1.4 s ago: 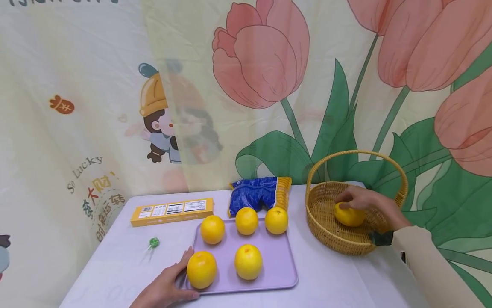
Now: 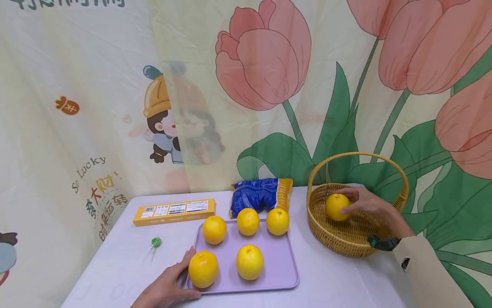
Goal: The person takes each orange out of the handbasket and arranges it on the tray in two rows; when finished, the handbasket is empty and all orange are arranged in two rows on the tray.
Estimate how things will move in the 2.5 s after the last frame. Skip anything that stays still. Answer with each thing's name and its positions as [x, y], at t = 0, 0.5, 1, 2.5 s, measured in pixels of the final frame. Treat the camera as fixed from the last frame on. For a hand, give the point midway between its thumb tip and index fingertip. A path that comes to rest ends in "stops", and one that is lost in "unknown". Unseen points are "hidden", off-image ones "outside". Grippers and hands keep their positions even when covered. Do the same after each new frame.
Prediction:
orange: [337, 207] [336, 208] [303, 245] [283, 260]
right hand: [335, 203] [334, 204] [299, 241] [282, 256]

